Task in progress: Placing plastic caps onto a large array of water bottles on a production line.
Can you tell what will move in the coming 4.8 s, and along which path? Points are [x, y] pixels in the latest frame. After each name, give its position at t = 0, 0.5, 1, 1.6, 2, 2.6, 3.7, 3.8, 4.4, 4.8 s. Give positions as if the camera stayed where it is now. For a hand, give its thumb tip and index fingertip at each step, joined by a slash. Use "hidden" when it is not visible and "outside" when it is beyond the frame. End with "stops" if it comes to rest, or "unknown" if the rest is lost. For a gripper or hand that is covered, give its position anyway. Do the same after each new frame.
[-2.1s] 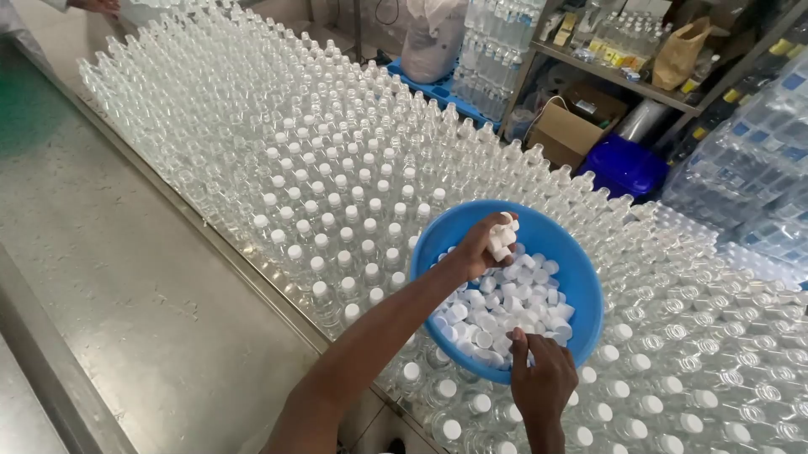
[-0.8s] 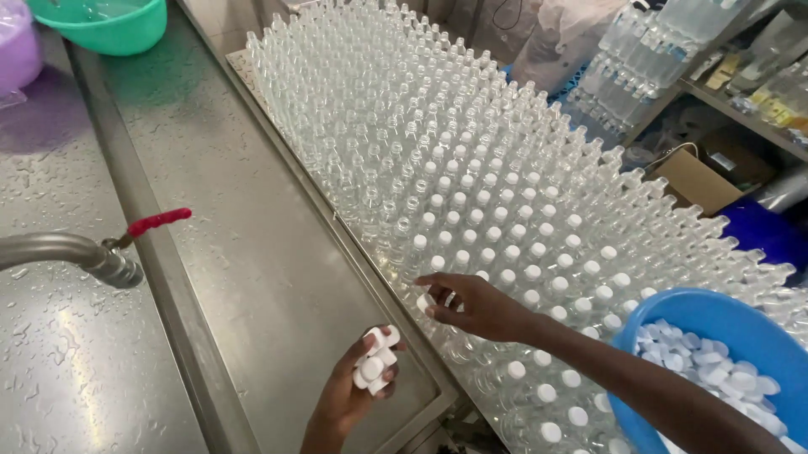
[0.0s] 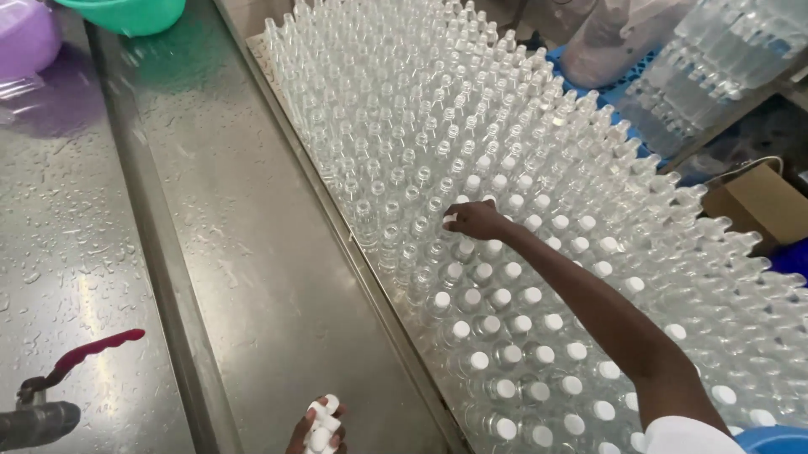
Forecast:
handful of white bottle caps: [322, 426] [344, 382] [359, 370] [370, 388] [354, 387] [338, 394] [366, 399] [366, 398] [357, 400] [364, 397]
white bottle cap: hidden hidden hidden [391, 348] [430, 245] [431, 243] [434, 249] stops
white bottle cap: hidden hidden hidden hidden hidden hidden [379, 352] [394, 308] [420, 271] [420, 273]
left hand: [311, 409]/[325, 403] [339, 362]/[352, 358] [350, 350]/[369, 345] [364, 366]/[381, 360] [347, 365]/[360, 359] [330, 371]/[343, 365] [366, 370]/[382, 362] [364, 370]/[385, 345] [354, 372]/[373, 352] [361, 369]/[381, 347]
right hand: [444, 225]/[445, 219] [440, 218]/[440, 221] [442, 225]/[445, 213] [399, 357]/[383, 346] [427, 250]/[425, 228] [427, 240]/[431, 244] [386, 364]/[365, 351] [395, 321]/[383, 302] [415, 273]/[417, 270] [416, 272]/[413, 273]

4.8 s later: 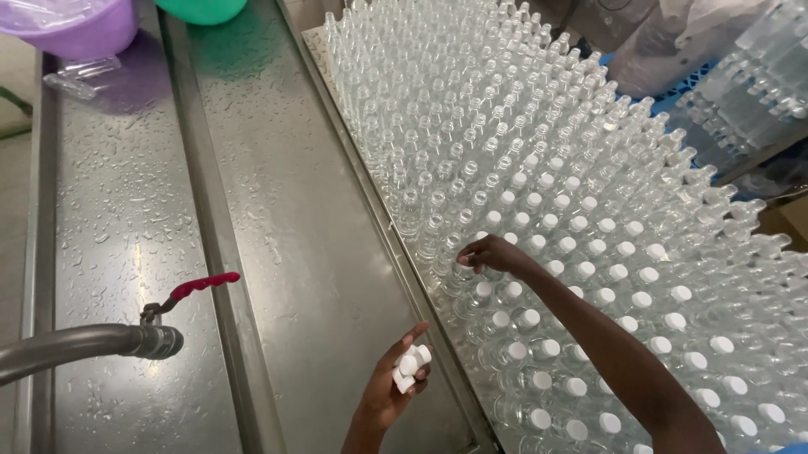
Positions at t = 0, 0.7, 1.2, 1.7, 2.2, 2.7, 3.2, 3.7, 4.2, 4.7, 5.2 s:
handful of white bottle caps: [410, 367] [423, 382] [409, 371] [390, 372] [398, 365] [401, 357] [406, 353] [401, 349] [400, 349] [405, 346] [403, 353]
white bottle cap: hidden hidden hidden hidden hidden hidden [407, 335] [466, 212] [469, 208] [467, 210] [469, 215]
left hand: [411, 340]/[428, 324] [419, 346]/[424, 366] [408, 342]/[427, 324] [387, 347]/[402, 330] [395, 339]/[412, 323] [398, 333]/[412, 315] [389, 326]/[403, 304] [400, 330]/[402, 309] [398, 330]/[402, 312] [405, 328]/[408, 308] [401, 322]/[406, 306]
right hand: [461, 259]/[457, 260] [425, 358]/[411, 354] [452, 237]/[443, 222] [448, 237]/[447, 228] [448, 236]/[445, 235] [447, 237]/[444, 233] [410, 348]/[403, 340] [465, 217]/[467, 207] [463, 206]/[467, 209] [463, 209]/[463, 210] [405, 334]/[396, 317]

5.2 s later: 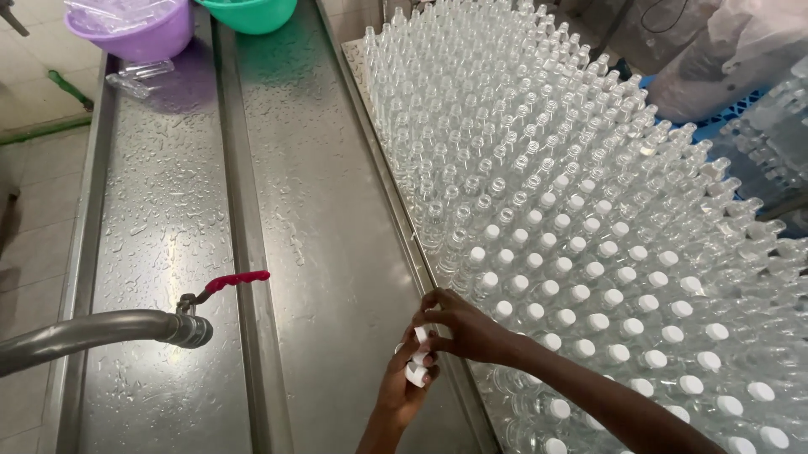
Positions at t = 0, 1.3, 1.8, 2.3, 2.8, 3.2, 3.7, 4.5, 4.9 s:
handful of white bottle caps: [417, 366] [394, 375] [422, 381] [427, 393] [391, 397] [392, 391] [390, 385] [412, 387] [428, 395]
white bottle cap: [422, 334] [507, 211] stops
white bottle cap: hidden hidden hidden [427, 353] [528, 195] stops
white bottle cap: hidden hidden hidden hidden hidden hidden hidden [421, 358] [442, 343]
left hand: [417, 334]/[423, 319] [395, 349]/[399, 335] [417, 343]/[448, 348] [412, 352]/[451, 379] [389, 367]/[408, 360] [389, 362]/[408, 354] [387, 354]/[405, 350] [417, 349]/[428, 335] [441, 353]/[445, 338]
right hand: [420, 347]/[412, 330] [502, 209]/[500, 210] [485, 227]/[483, 211] [430, 360]/[420, 351] [529, 206]/[525, 188] [516, 203]/[521, 187] [514, 192]/[513, 193] [428, 375]/[409, 358] [452, 340]/[430, 330]

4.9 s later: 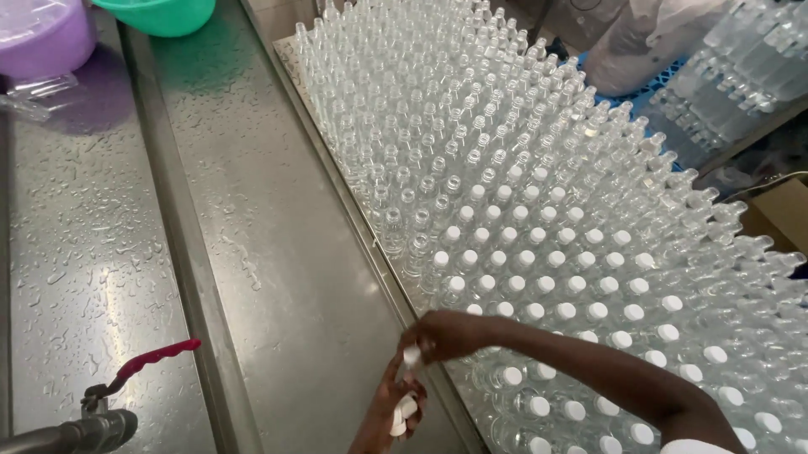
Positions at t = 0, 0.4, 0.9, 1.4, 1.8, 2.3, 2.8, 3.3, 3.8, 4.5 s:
handful of white bottle caps: [403, 415] [364, 412] [365, 409] [363, 397] [378, 385] [393, 392] [368, 406] [381, 407] [376, 402] [385, 393]
white bottle cap: [412, 356] [446, 193] stops
white bottle cap: hidden hidden hidden hidden hidden [403, 290] [460, 170] [456, 172] stops
left hand: [411, 370]/[415, 350] [355, 379]/[369, 375] [361, 380]/[368, 380] [361, 370]/[368, 369] [358, 353]/[380, 349] [384, 359]/[398, 357] [363, 377]/[369, 370] [379, 375]/[383, 372] [372, 371]/[379, 369] [381, 369]/[390, 356]
right hand: [420, 355]/[397, 347] [439, 200]/[441, 187] [433, 196]/[437, 197] [434, 197]/[437, 199] [383, 368]/[364, 361] [407, 298]/[403, 284] [455, 171]/[454, 167] [452, 173]/[450, 174] [455, 174]/[451, 174] [407, 258]/[406, 253]

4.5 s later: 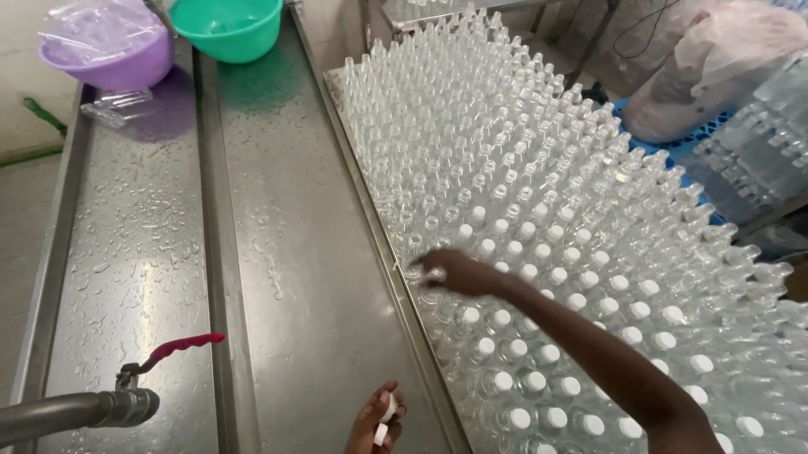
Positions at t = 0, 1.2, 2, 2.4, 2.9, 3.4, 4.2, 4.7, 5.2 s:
handful of white bottle caps: [385, 420] [370, 429] [375, 439] [367, 435] [388, 425] [395, 434] hidden hidden hidden
white bottle cap: [415, 271] [441, 240] [437, 243] [435, 245] [444, 243] stops
white bottle cap: hidden hidden hidden hidden [400, 381] [431, 284] [439, 266] stops
white bottle cap: hidden hidden hidden hidden hidden hidden hidden [383, 401] [417, 294]
left hand: [383, 394]/[394, 383] [372, 405]/[382, 396] [378, 419]/[388, 400] [370, 416]/[377, 400] [367, 398]/[396, 368] [389, 400]/[393, 373] unknown
right hand: [418, 287]/[417, 283] [435, 241]/[437, 244] [434, 245]/[431, 245] [432, 246]/[428, 249] [405, 384]/[385, 372] [429, 291]/[426, 276] [432, 267]/[436, 269] [423, 313]/[422, 275] [413, 302]/[403, 286]

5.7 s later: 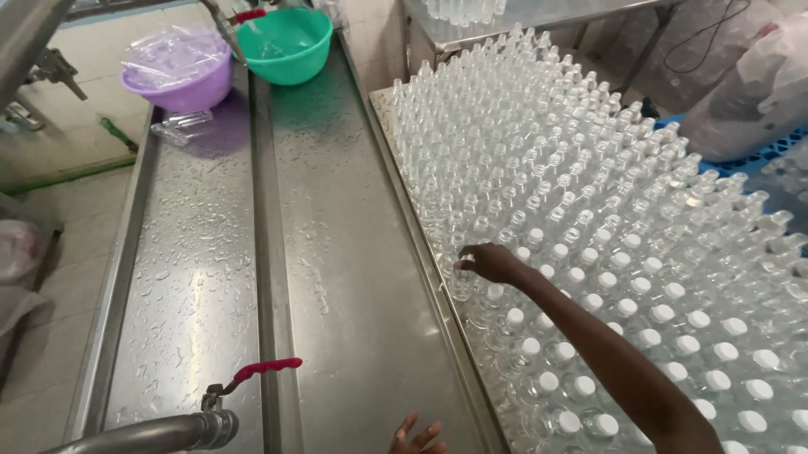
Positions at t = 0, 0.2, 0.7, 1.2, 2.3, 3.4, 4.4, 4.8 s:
left hand: [376, 433]/[414, 413] [385, 427]/[403, 416] [410, 427]/[430, 421] unknown
right hand: [456, 265]/[459, 260] [454, 261]/[457, 263] [456, 261]/[459, 263] [456, 265]/[461, 258] outside outside outside outside

